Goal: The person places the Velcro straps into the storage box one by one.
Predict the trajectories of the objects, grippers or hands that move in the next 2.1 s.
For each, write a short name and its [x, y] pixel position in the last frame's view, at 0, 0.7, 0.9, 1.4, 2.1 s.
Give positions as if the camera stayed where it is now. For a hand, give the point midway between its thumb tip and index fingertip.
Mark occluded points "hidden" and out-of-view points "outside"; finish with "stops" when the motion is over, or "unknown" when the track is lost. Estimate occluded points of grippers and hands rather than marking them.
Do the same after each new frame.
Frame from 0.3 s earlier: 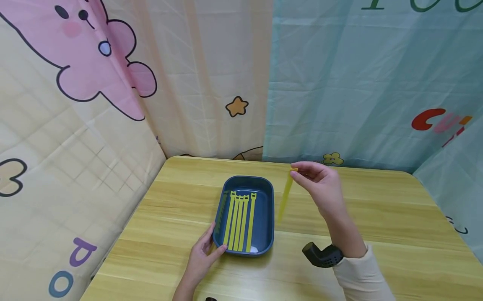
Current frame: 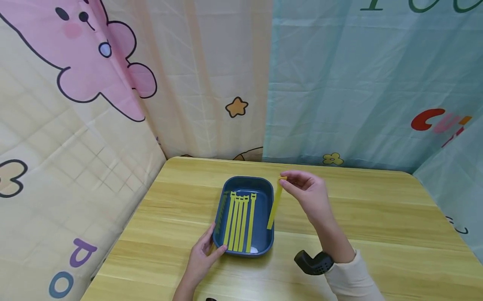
yellow Velcro strap: [275, 203] [263, 226] [263, 226] [264, 223] [263, 221]
right hand: [280, 179] [265, 203] [264, 204] [265, 196] [262, 192]

